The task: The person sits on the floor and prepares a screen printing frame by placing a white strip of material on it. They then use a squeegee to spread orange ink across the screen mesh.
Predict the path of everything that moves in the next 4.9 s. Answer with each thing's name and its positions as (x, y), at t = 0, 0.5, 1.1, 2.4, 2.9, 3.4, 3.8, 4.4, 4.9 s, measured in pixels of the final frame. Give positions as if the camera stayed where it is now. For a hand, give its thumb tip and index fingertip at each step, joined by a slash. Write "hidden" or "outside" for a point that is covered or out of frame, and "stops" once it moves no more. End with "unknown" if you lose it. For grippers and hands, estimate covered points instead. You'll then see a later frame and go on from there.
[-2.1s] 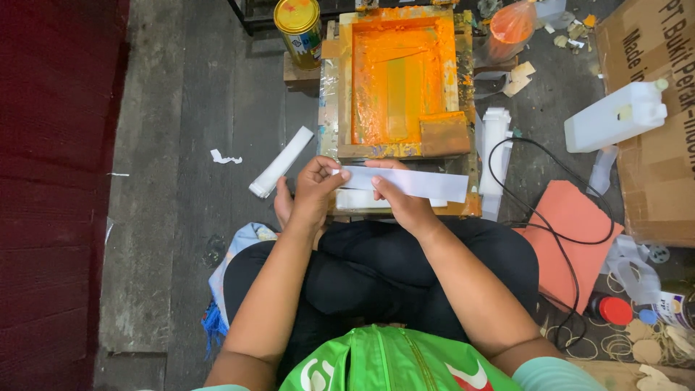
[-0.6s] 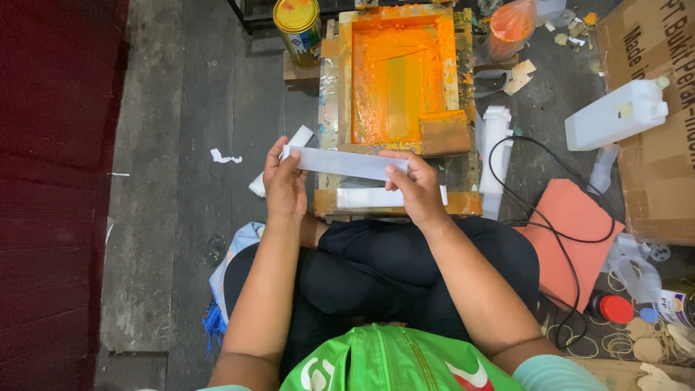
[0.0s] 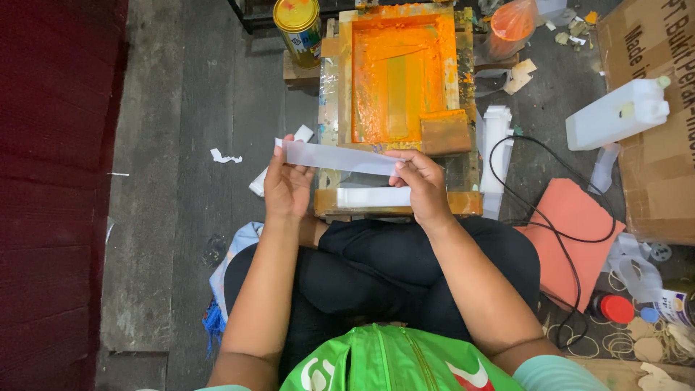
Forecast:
translucent white strip: (339, 159) (324, 172) (322, 177) (344, 162) (345, 161) (351, 165) (367, 182) (380, 203) (382, 202)
left hand: (276, 150)/(289, 138) (341, 170)/(363, 153) (359, 172)/(366, 161) (306, 152)/(316, 141) (297, 149)/(303, 138) (302, 150)/(308, 141) (326, 158)/(331, 150) (358, 178)/(355, 168) (355, 176)/(352, 168)
right hand: (399, 164)/(388, 152) (382, 172)/(370, 161) (374, 179)/(362, 167) (399, 166)/(389, 154) (403, 164)/(394, 150) (374, 184)/(373, 171) (360, 193)/(358, 188) (354, 198)/(367, 210) (356, 190)/(372, 210)

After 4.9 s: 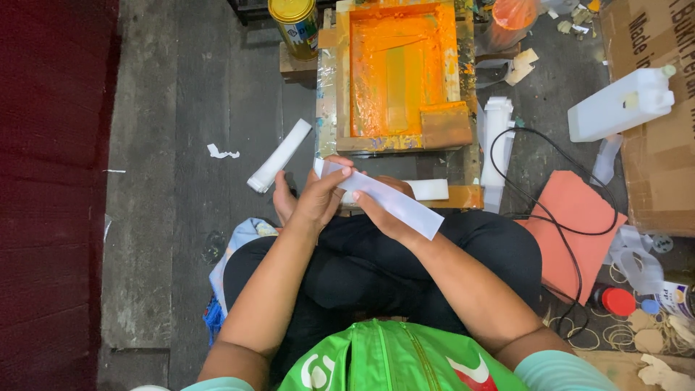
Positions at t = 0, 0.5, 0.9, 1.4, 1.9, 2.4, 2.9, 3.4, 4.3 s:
translucent white strip: (381, 198) (388, 183) (401, 165) (408, 140) (387, 142) (382, 151) (382, 168) (378, 176) (384, 187)
orange-inked wooden screen frame: (397, 73) (397, 73) (397, 73) (397, 73) (397, 73) (397, 73) (397, 73) (398, 77) (398, 32)
wooden squeegee: (445, 125) (445, 125) (445, 125) (445, 125) (445, 125) (445, 125) (445, 125) (442, 129) (459, 60)
left hand: (353, 171)/(351, 163) (347, 166)/(344, 158) (348, 166)/(346, 157) (363, 175)/(360, 164) (386, 199)/(383, 187) (383, 198)/(382, 189) (378, 200)/(376, 187) (375, 205)/(375, 192) (380, 207)/(385, 196)
right hand: (355, 186)/(372, 206) (359, 179)/(372, 197) (373, 172)/(378, 189) (386, 162)/(389, 178) (389, 160)/(391, 175) (389, 152)/(389, 167) (412, 151)/(417, 117) (414, 144)/(427, 117) (423, 64)/(430, 43)

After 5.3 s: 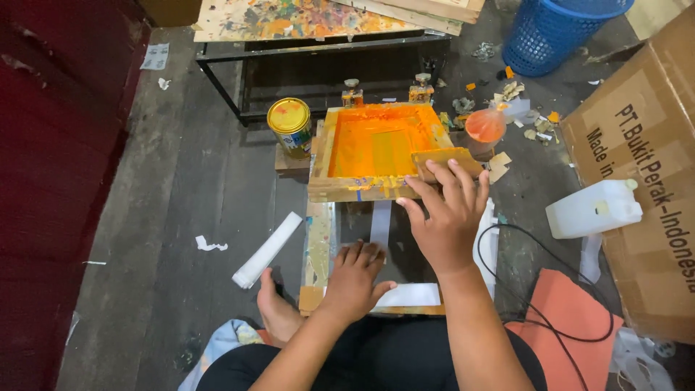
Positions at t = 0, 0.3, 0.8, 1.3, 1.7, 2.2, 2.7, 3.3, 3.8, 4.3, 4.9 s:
translucent white strip: (380, 225) (378, 222) (374, 224) (374, 225) (374, 224) (375, 226) (375, 226) (375, 226) (375, 249) stops
orange-inked wooden screen frame: (382, 148) (384, 147) (385, 147) (384, 147) (384, 147) (384, 147) (384, 147) (384, 148) (383, 150) (383, 167) (385, 181)
wooden squeegee: (445, 163) (447, 163) (447, 163) (445, 162) (445, 163) (445, 163) (444, 163) (444, 164) (441, 169) (440, 206) (429, 239)
left hand: (395, 283)/(383, 256) (399, 285)/(386, 250) (401, 288)/(388, 252) (399, 286)/(386, 252) (399, 287)/(387, 258) (397, 287)/(387, 256) (401, 283)/(388, 261) (399, 282)/(390, 260) (389, 267)/(393, 247) (339, 233)/(307, 202) (343, 241)/(333, 220)

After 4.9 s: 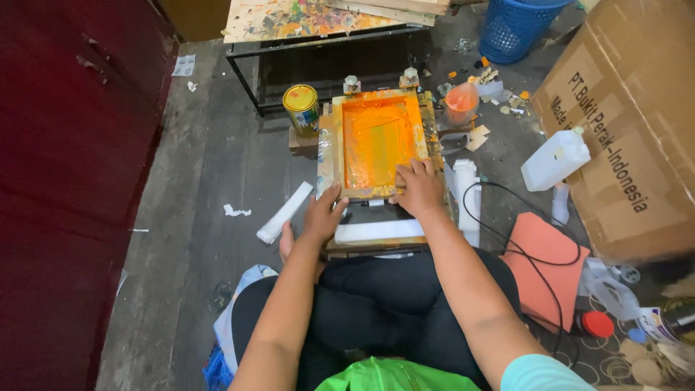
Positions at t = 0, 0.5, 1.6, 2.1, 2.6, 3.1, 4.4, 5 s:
wooden squeegee: (416, 176) (412, 177) (389, 152) (390, 180) (390, 167) (386, 154) (395, 150) (393, 180)
left hand: (348, 199)/(339, 184) (343, 201)/(332, 187) (352, 186)/(338, 167) (350, 206)/(334, 187) (349, 201)/(335, 185) (349, 195)/(334, 176) (352, 195)/(336, 175) (347, 210)/(334, 191)
right hand: (392, 198)/(398, 168) (393, 195)/(398, 167) (387, 164)/(374, 148) (388, 187)/(374, 178) (391, 172)/(380, 168) (388, 162)/(379, 152) (398, 157)/(387, 147) (392, 185)/(391, 185)

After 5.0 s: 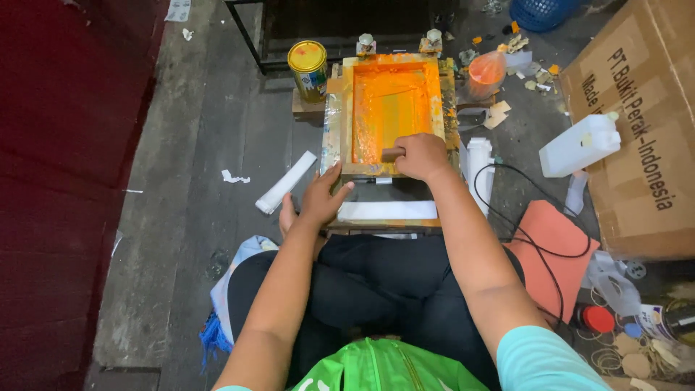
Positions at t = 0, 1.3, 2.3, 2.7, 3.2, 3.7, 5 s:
wooden squeegee: (404, 154) (403, 157) (402, 131) (399, 159) (401, 134) (399, 131) (395, 131)
left hand: (353, 184)/(339, 163) (354, 181)/(340, 161) (358, 171)/(342, 149) (355, 185)/(339, 163) (356, 176)/(341, 156) (357, 161)/(342, 138) (356, 159)/(340, 137)
right hand: (402, 160)/(401, 160) (401, 165)/(392, 156) (402, 140)/(391, 125) (395, 167)/(390, 165) (402, 142)/(391, 132) (398, 139)/(387, 125) (393, 141)/(385, 127)

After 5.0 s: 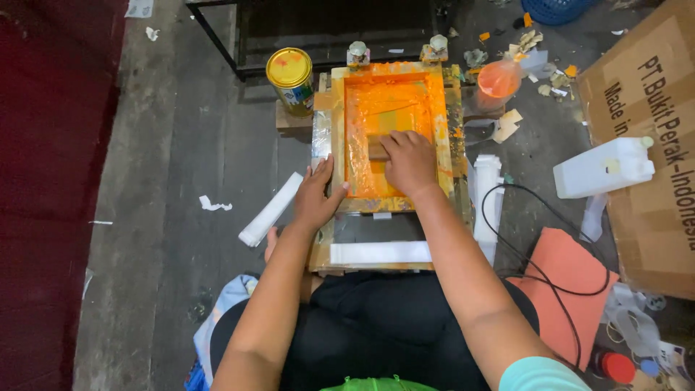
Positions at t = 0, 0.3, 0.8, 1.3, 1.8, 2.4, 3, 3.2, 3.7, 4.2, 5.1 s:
wooden squeegee: (392, 148) (391, 158) (390, 183) (397, 136) (398, 165) (397, 174) (393, 152) (394, 161) (393, 186) (397, 142) (391, 185)
left hand: (349, 183)/(331, 157) (348, 199)/(330, 172) (346, 228)/(328, 197) (345, 192)/(330, 165) (346, 209)/(329, 181) (346, 223)/(328, 194) (347, 191)/(332, 164) (346, 201)/(329, 173) (347, 222)/(328, 193) (350, 199)/(331, 170) (351, 223)/(335, 194)
right hand: (391, 159)/(382, 142) (390, 169)/(381, 154) (389, 192)/(379, 181) (396, 148)/(387, 137) (394, 177)/(383, 156) (399, 183)/(385, 173) (392, 163)/(378, 145) (391, 172)/(379, 154) (389, 193)/(383, 184) (398, 154)/(387, 137) (390, 192)/(387, 192)

